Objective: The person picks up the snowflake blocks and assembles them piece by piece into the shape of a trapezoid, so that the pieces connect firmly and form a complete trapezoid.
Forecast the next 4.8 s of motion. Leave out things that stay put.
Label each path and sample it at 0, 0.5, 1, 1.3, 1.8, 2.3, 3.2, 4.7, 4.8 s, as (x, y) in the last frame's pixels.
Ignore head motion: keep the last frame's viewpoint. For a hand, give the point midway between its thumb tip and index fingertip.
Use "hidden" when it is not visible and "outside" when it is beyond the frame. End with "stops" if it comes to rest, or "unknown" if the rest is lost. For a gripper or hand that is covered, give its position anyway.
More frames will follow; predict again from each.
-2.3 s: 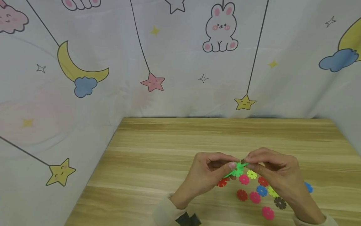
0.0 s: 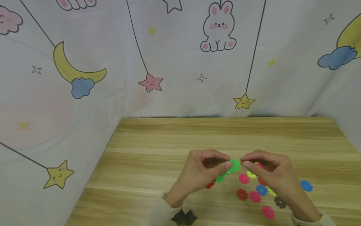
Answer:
teal green snowflake block: hidden hidden (277, 173) (277, 173) (277, 173) (277, 173) (278, 172) (274, 168) (272, 167)
right hand: (239, 161) (249, 154) (258, 153) (258, 156) (265, 159) (272, 161) (272, 168) (268, 165) (268, 165)

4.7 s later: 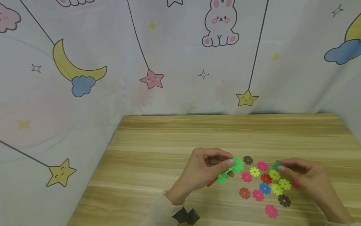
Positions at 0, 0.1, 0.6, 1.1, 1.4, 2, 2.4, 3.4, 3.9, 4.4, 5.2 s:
teal green snowflake block: (278, 166) (276, 166) (272, 163) (268, 163) (268, 163) (265, 163) (259, 165) (252, 168) (251, 169) stops
right hand: (272, 163) (271, 163) (268, 162) (266, 162) (266, 163) (262, 162) (256, 162) (252, 169) (250, 170) (250, 172) (246, 171)

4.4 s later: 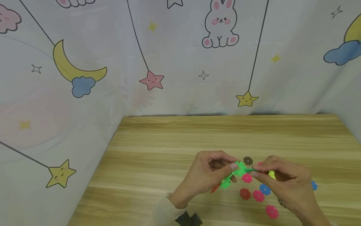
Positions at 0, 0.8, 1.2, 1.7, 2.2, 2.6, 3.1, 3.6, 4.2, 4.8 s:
chain of joined green and red snowflake blocks: (231, 177) (229, 176) (228, 178) (224, 181) (221, 180) stops
teal green snowflake block: (250, 170) (249, 170) (245, 172) (243, 171) (238, 167) stops
right hand: (250, 172) (246, 172) (245, 174) (242, 173) (252, 167) (262, 164) (260, 160) (255, 157) (247, 157) (242, 159)

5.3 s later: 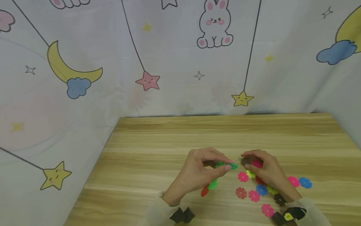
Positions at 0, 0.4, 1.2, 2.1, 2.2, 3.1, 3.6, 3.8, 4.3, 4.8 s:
brown snowflake block: (245, 161) (248, 160) (246, 156) (243, 156) (242, 156) (244, 159) (244, 162) (244, 164) (242, 167) (240, 168)

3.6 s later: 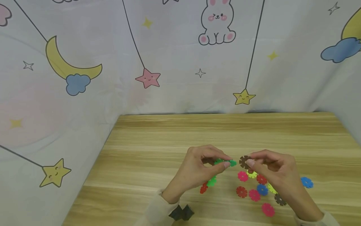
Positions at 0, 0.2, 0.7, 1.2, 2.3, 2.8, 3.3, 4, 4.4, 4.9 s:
chain of joined green and red snowflake blocks: (214, 177) (214, 177) (213, 177) (213, 173) (215, 165) (217, 169) stops
brown snowflake block: (245, 162) (245, 163) (243, 166) (241, 167) (240, 165) (236, 168) stops
left hand: (226, 162) (226, 162) (226, 163) (226, 165) (230, 163) (235, 168) (235, 171) (233, 168) stops
right hand: (244, 160) (243, 161) (242, 164) (239, 165) (239, 163) (236, 166) (234, 167) (245, 158) (255, 157) (257, 158)

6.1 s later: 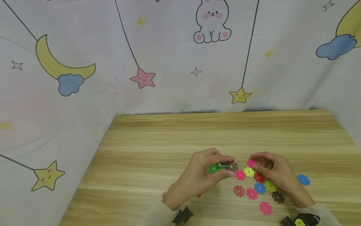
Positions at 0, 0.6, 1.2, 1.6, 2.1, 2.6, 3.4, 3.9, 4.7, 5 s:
pink snowflake block: (252, 163) (253, 165) (253, 164) (252, 163) (252, 162) (252, 163) (252, 164) (250, 165) (246, 166) (245, 167)

